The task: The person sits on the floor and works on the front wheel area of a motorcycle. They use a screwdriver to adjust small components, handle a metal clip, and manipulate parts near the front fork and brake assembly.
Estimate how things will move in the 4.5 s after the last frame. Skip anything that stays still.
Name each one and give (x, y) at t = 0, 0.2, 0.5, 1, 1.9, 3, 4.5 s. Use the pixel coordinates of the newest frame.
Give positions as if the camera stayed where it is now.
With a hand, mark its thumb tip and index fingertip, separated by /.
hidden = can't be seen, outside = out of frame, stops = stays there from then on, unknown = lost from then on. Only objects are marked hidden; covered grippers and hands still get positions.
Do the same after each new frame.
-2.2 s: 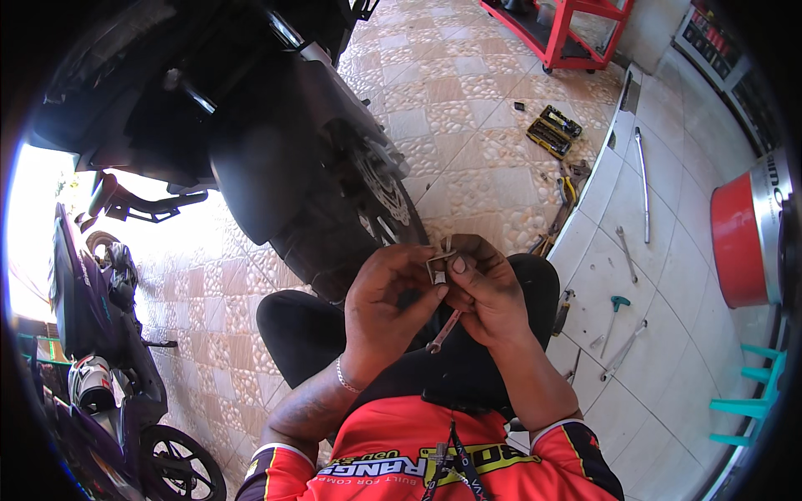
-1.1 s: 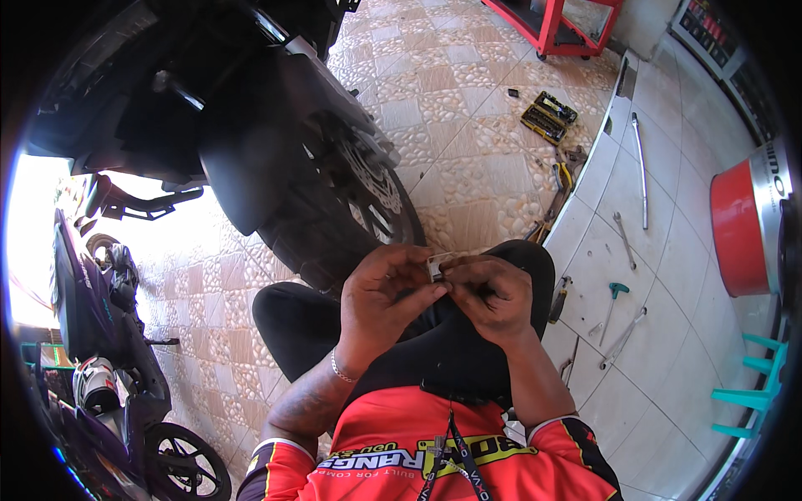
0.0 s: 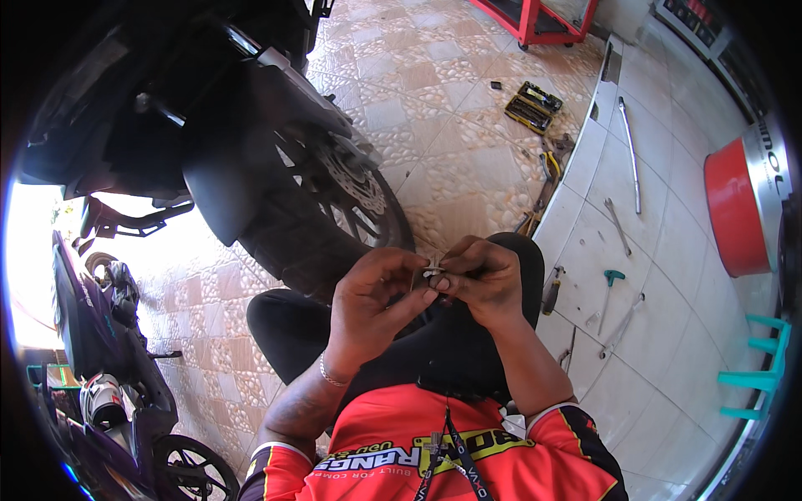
small metal clip bracket: (431, 272) (427, 283) (418, 287) (430, 287) (421, 278) (418, 273) hidden
left hand: (428, 292)/(421, 260) (427, 303)/(419, 272) (418, 302)/(409, 283) (430, 304)/(424, 286) (426, 296)/(417, 278) (425, 287)/(414, 268) (190, 47)/(176, 50)
right hand: (439, 281)/(445, 268) (439, 298)/(439, 281) (451, 296)/(447, 285) (554, 329)/(556, 330) (577, 248)/(577, 240) (611, 258)/(609, 256) (204, 39)/(203, 37)

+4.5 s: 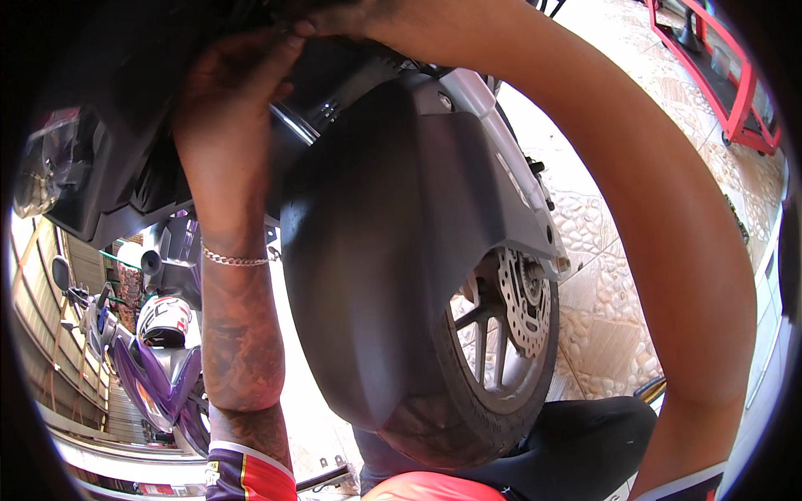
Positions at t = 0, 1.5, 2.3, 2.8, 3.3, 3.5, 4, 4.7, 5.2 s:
left hand: (299, 33)/(278, 33) (262, 25)/(250, 16) (255, 30)/(248, 22) (259, 21)/outside (265, 21)/(261, 29) (267, 41)/(261, 43) (278, 36)/(268, 39) (285, 39)/(266, 33) (279, 37)/(259, 23)
right hand: (332, 19)/(334, 14) (294, 23)/(304, 28) (295, 27)/(299, 30) outside (283, 22)/(262, 18) (283, 21)/(260, 15) (279, 24)/(269, 21) (264, 21)/(264, 15) (266, 17)/(265, 10)

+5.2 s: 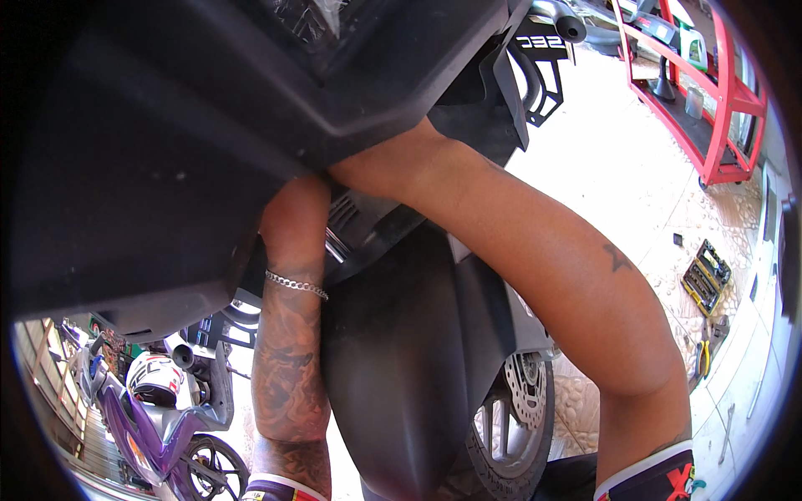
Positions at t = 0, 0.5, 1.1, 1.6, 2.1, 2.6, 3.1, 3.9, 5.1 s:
motorcycle front wheel with black fender: (439, 381) (439, 381) (439, 381) (439, 381) (439, 381) (439, 381) (439, 381) (439, 381) (467, 369)
left hand: (309, 142)/(288, 120) (309, 147)/(282, 120) (312, 149)/(290, 128) (307, 140)/(285, 113) (305, 144)/(290, 121) (306, 133)/(298, 115) (311, 126)/(307, 128) (304, 115)/(292, 121) (324, 78)/(311, 83)
right hand: (304, 127)/(300, 114) (295, 125)/(285, 110) (291, 127)/(280, 111) (290, 127)/(280, 112) (294, 121)/(288, 109) (326, 139)/(321, 124) (353, 128)/(350, 110) (519, 480)/(517, 474) outside

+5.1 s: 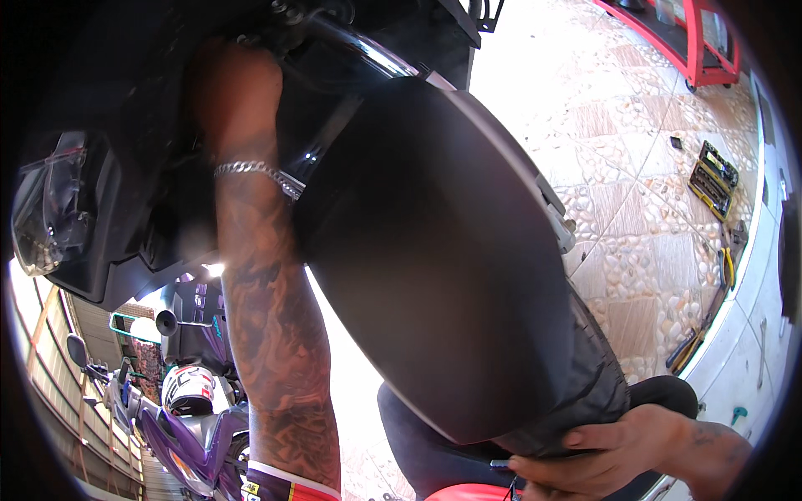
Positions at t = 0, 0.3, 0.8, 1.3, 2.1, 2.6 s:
motorcycle front wheel with black fender: (470, 301) (510, 259) (484, 280) stops
left hand: (252, 45)/(243, 55) (264, 29)/(258, 43) (273, 38)/(250, 37) (268, 38)/(256, 35) (276, 32)/(261, 26) (279, 24)/(262, 25)
right hand: (553, 465)/(554, 472) (637, 431)/(639, 443) (413, 38)/(408, 24) (258, 22)/(259, 18) (256, 36)/(270, 22) (256, 34)/(275, 26)

